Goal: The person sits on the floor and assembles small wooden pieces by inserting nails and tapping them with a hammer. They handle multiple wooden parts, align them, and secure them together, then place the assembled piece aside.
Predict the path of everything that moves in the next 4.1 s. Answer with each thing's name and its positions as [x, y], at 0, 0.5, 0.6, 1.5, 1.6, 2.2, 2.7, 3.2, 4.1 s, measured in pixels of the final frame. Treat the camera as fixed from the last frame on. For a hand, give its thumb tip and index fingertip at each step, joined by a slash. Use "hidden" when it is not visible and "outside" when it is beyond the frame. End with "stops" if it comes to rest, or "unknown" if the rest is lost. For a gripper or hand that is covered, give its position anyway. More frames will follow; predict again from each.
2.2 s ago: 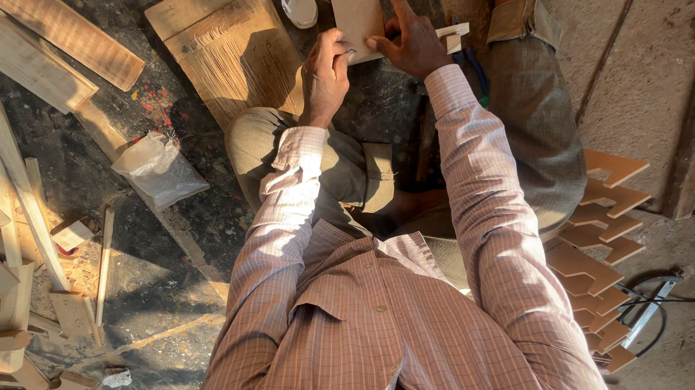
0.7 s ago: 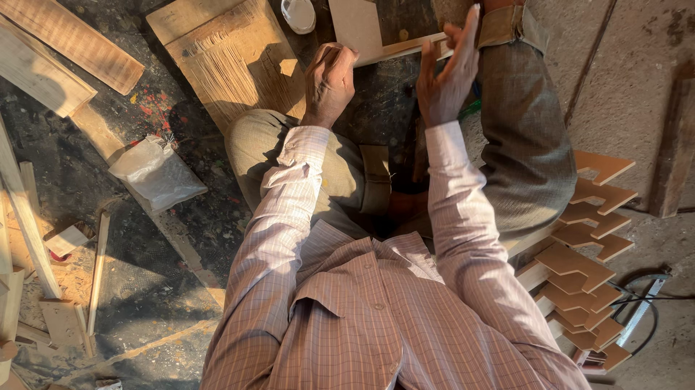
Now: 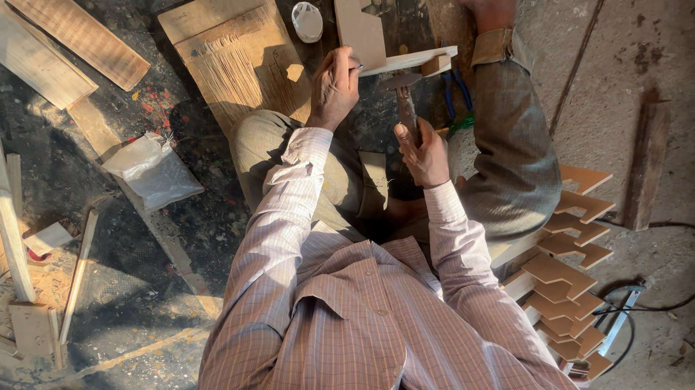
small hammer with wooden handle: [405, 104] [389, 80] [405, 76] [415, 66] [420, 62] [416, 34] [406, 29] outside outside
wooden stand with notched panels: [375, 52] [379, 46] [381, 57] [397, 41] [399, 36] [391, 29] [393, 15] [396, 11] [392, 22]
left hand: [358, 65]/[352, 50] [362, 71]/[358, 53] [368, 71]/[362, 55] [381, 60]/[380, 46] [382, 58]/[382, 41] [374, 43]/[375, 18] [375, 34]/[374, 7] [371, 35]/[373, 0] [377, 38]/[370, 9]
right hand: [399, 131]/[411, 122] [397, 111]/[409, 78] [404, 110]/[419, 78] [417, 102]/[430, 71] [419, 99]/[432, 68] [416, 83]/[431, 51] [412, 78]/[424, 43] [403, 31]/outside [389, 27]/outside

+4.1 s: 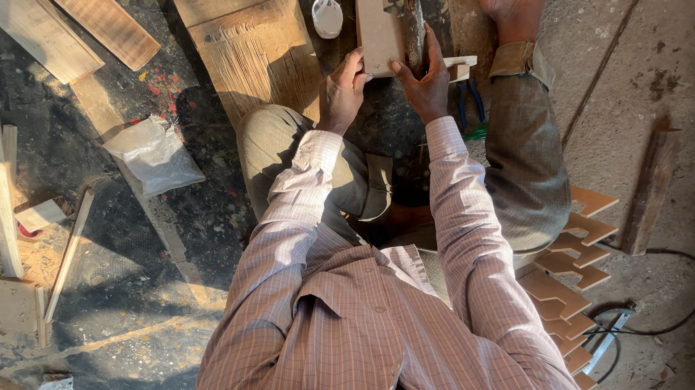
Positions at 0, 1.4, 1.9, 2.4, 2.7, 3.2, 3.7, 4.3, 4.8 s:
small hammer with wooden handle: [414, 32] [423, 46] [428, 37] [429, 29] [427, 23] [426, 54] [417, 68] [440, 56] [431, 52]
wooden stand with notched panels: [389, 52] [401, 65] [405, 57] [405, 49] [403, 43] [402, 46] [412, 40] stops
left hand: [371, 68]/[365, 37] [384, 76]/[390, 63] [387, 69]/[394, 52] [386, 62]/[394, 47] [383, 58]/[392, 43] [385, 61]/[391, 45] [388, 58]/[397, 47] [392, 55]/[397, 47] [394, 51]/[396, 45]
right hand: [385, 59]/[425, 11] [395, 69]/[432, 22] [400, 61]/[436, 13] [399, 54]/[437, 4] [400, 48]/[435, 1] [426, 90]/[449, 52] [427, 102]/[446, 64] [432, 97]/[454, 62] [431, 96]/[451, 58]

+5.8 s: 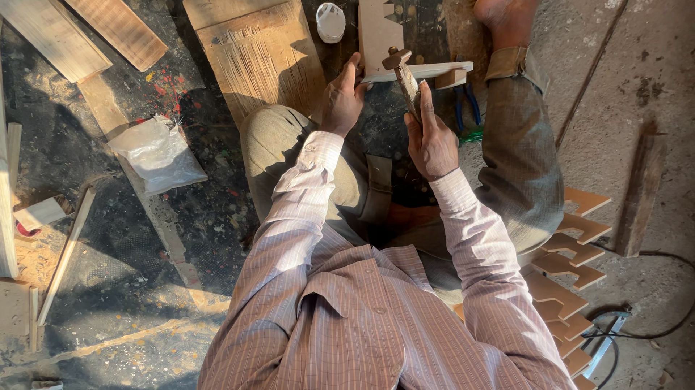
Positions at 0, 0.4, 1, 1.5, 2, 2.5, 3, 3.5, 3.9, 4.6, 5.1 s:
small hammer with wooden handle: [407, 81] [403, 79] [402, 73] [392, 76] [409, 66] [397, 62] [388, 68] [413, 50] [392, 61] [415, 12] outside
wooden stand with notched panels: [388, 54] [386, 50] [378, 59] [386, 44] [381, 51] [381, 38] [387, 34] [383, 35] [388, 25] [384, 23] [383, 17]
left hand: [367, 80]/[357, 47] [365, 78]/[362, 64] [357, 69]/[362, 60] [358, 62]/[363, 52] [358, 61]/[365, 52] [357, 57]/[365, 47] [356, 50]/[364, 43] [359, 45]/[365, 37] [356, 48]/[367, 34] [358, 35]/[361, 24] [369, 11]/outside
right hand: [408, 117]/[428, 83] [405, 115]/[424, 80] [400, 108]/[419, 73] [400, 110]/[415, 73] [404, 102]/[424, 74] [400, 102]/[416, 66] [398, 97]/[416, 60] [405, 87]/[425, 52] [400, 97]/[414, 59] [390, 46]/[433, 1] [382, 30]/outside

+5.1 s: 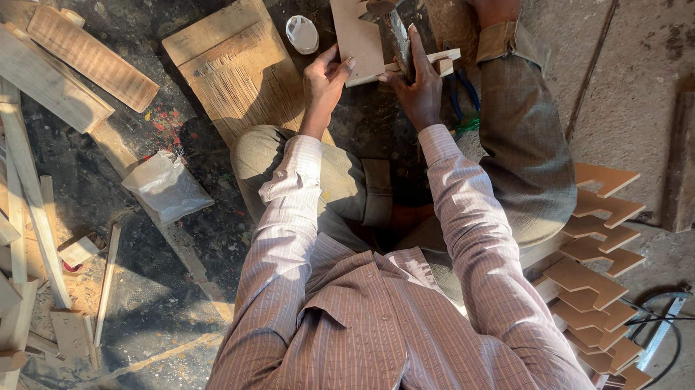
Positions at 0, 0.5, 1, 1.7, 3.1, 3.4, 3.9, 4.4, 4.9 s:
small hammer with wooden handle: [399, 38] [403, 34] [406, 28] [388, 34] [364, 74] [364, 74] [363, 75] [364, 80] [368, 80]
wooden stand with notched panels: [372, 57] [374, 54] [369, 50] [350, 58] [333, 94] [335, 94] [332, 88] [336, 89] [339, 90]
left hand: [358, 53]/[348, 35] [358, 55]/[348, 34] [356, 52]/[345, 33] [174, 146]/[160, 139] [190, 141]/[184, 134] [305, 108]/[304, 105] [326, 100]/[329, 95] [324, 104]/[325, 93] [333, 107]/[331, 99]
right hand: [373, 70]/[413, 13] [373, 64]/[415, 6] [370, 55]/[415, 1] [359, 66]/[396, 18] [337, 95]/[372, 50] [335, 94]/[370, 50] [335, 95]/[369, 54] [335, 100]/[371, 58] [340, 101]/[376, 58]

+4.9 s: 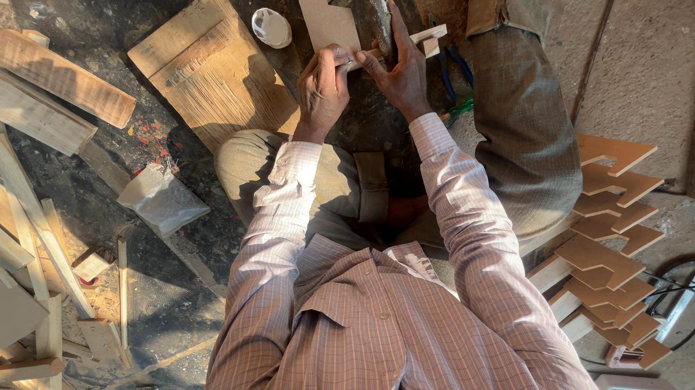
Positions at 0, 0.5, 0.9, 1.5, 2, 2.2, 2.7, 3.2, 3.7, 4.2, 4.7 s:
small hammer with wooden handle: [382, 22] [390, 59] [375, 66] [364, 63] [359, 61] [365, 54] [373, 9] outside outside [364, 52] [343, 66]
wooden stand with notched panels: [349, 38] [346, 40] [337, 35] [329, 25] [325, 23] [326, 28] [324, 30] [329, 22] [330, 24] [335, 26] [330, 20]
left hand: [343, 63]/[340, 52] [345, 62]/[338, 52] [335, 57]/[328, 45] [332, 48]/[321, 31] [333, 45]/[316, 29] [332, 49]/[313, 32] [304, 32]/[262, 9] [333, 31]/[320, 16] [334, 31]/[321, 19] [331, 31]/[320, 22] [330, 26]/[318, 14]
right hand: [351, 52]/outside [398, 97]/[418, 54] [386, 104]/[399, 62] [379, 97]/[389, 53] [374, 99]/[384, 52] [372, 96]/[384, 48] [352, 63]/outside [336, 54]/outside [340, 51]/outside [362, 99]/[372, 50] [362, 107]/[368, 61]

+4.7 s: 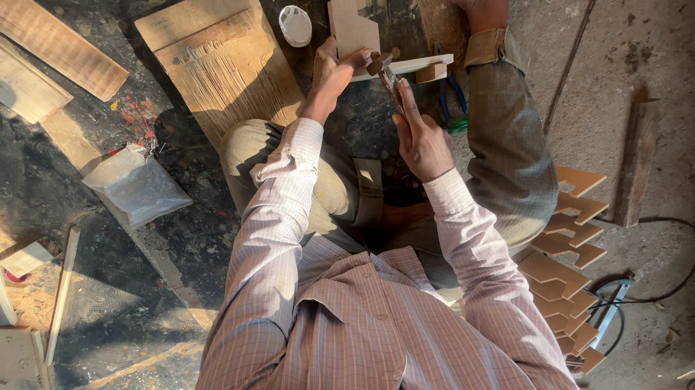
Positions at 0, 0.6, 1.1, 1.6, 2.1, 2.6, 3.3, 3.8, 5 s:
small hammer with wooden handle: [390, 85] [390, 84] [409, 71] [396, 79] [419, 75] [402, 79] [409, 131] hidden hidden
wooden stand with notched panels: [367, 48] [368, 46] [370, 51] [372, 45] [374, 48] [375, 40] [402, 45] [456, 160] [466, 270]
left hand: [369, 52]/[357, 41] [368, 53]/[357, 43] [368, 52]/[355, 44] [371, 53]/[353, 46] [374, 49]/[361, 42] [377, 49]/[364, 40] [349, 38]/[361, 31] [375, 165]/[386, 151] [408, 315]/[431, 288]
right hand: [398, 118]/[412, 83] [404, 112]/[423, 79] [407, 112]/[424, 79] [408, 110]/[427, 75] [412, 110]/[433, 76] [406, 112]/[420, 77] [406, 142]/[437, 114] [380, 238]/[525, 161] [488, 283]/[480, 229]

